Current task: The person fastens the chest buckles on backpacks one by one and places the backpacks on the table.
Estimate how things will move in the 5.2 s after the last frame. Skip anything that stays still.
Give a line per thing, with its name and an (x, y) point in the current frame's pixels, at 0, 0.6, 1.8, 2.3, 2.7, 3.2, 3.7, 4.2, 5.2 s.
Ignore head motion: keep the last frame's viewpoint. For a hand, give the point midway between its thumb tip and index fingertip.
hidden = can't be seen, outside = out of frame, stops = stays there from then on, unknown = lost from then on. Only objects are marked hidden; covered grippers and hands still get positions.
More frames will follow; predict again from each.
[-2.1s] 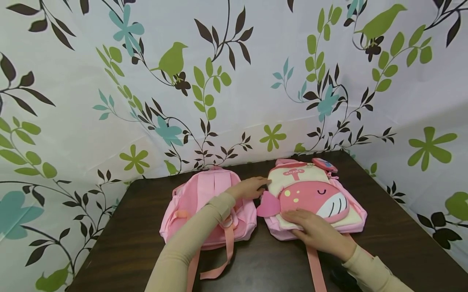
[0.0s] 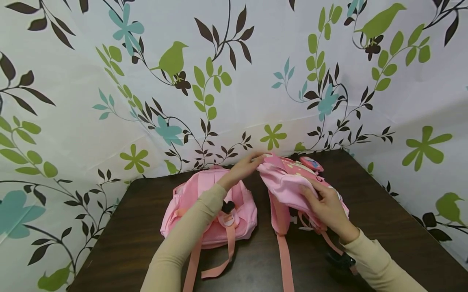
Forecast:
pink whale backpack: (301, 190) (294, 186) (293, 185) (292, 185) (293, 183) (290, 181) (291, 180) (290, 179) (299, 174)
left hand: (266, 156) (259, 144) (270, 138) (274, 139) (275, 137) (273, 134) (260, 141) (265, 160) (291, 183)
right hand: (300, 188) (303, 178) (295, 162) (288, 164) (296, 155) (300, 151) (309, 145) (318, 145) (347, 155)

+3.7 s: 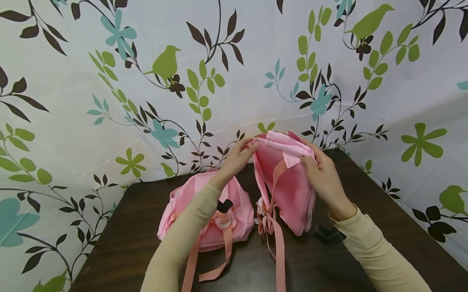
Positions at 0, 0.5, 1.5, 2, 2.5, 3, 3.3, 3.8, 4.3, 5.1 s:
pink whale backpack: (286, 180) (286, 179) (294, 174) (297, 177) (298, 182) (297, 184) (298, 186) (295, 187) stops
left hand: (255, 142) (260, 161) (286, 183) (291, 193) (298, 203) (301, 210) (303, 212) (301, 212) (303, 215) (303, 216)
right hand: (303, 145) (311, 145) (340, 154) (346, 164) (347, 172) (346, 176) (343, 176) (341, 184) (342, 188) (341, 192)

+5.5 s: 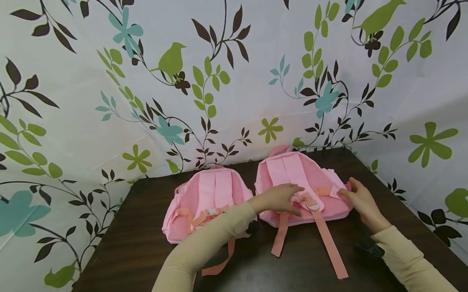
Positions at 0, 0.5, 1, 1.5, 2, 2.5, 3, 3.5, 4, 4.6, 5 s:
left hand: (304, 204) (286, 178) (283, 187) (284, 195) (278, 204) (283, 206) (283, 208) (286, 211) (285, 210) (281, 201) (280, 191)
right hand: (349, 185) (343, 165) (325, 170) (310, 185) (307, 191) (305, 196) (302, 201) (300, 203) (299, 205) (299, 205) (302, 200)

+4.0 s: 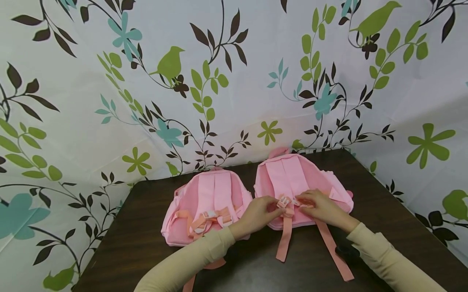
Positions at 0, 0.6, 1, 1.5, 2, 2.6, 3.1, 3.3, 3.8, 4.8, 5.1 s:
left hand: (284, 212) (280, 202) (279, 193) (275, 182) (274, 179) (281, 184) (288, 185) (289, 185) (290, 186) (293, 190) (293, 189)
right hand: (298, 206) (298, 206) (301, 201) (304, 188) (304, 181) (302, 180) (302, 180) (302, 181) (302, 183) stops

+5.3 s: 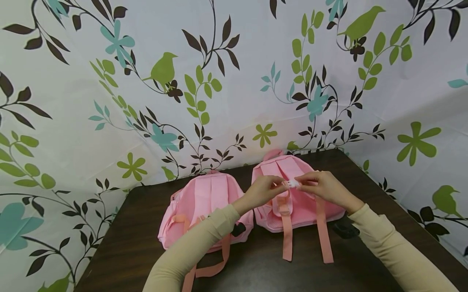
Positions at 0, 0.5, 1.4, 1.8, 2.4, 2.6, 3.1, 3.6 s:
left hand: (288, 190) (288, 189) (289, 189) (287, 188) (288, 190) (288, 192) (289, 200) (289, 206)
right hand: (298, 187) (297, 186) (296, 187) (294, 186) (294, 188) (294, 189) (297, 196) (297, 201)

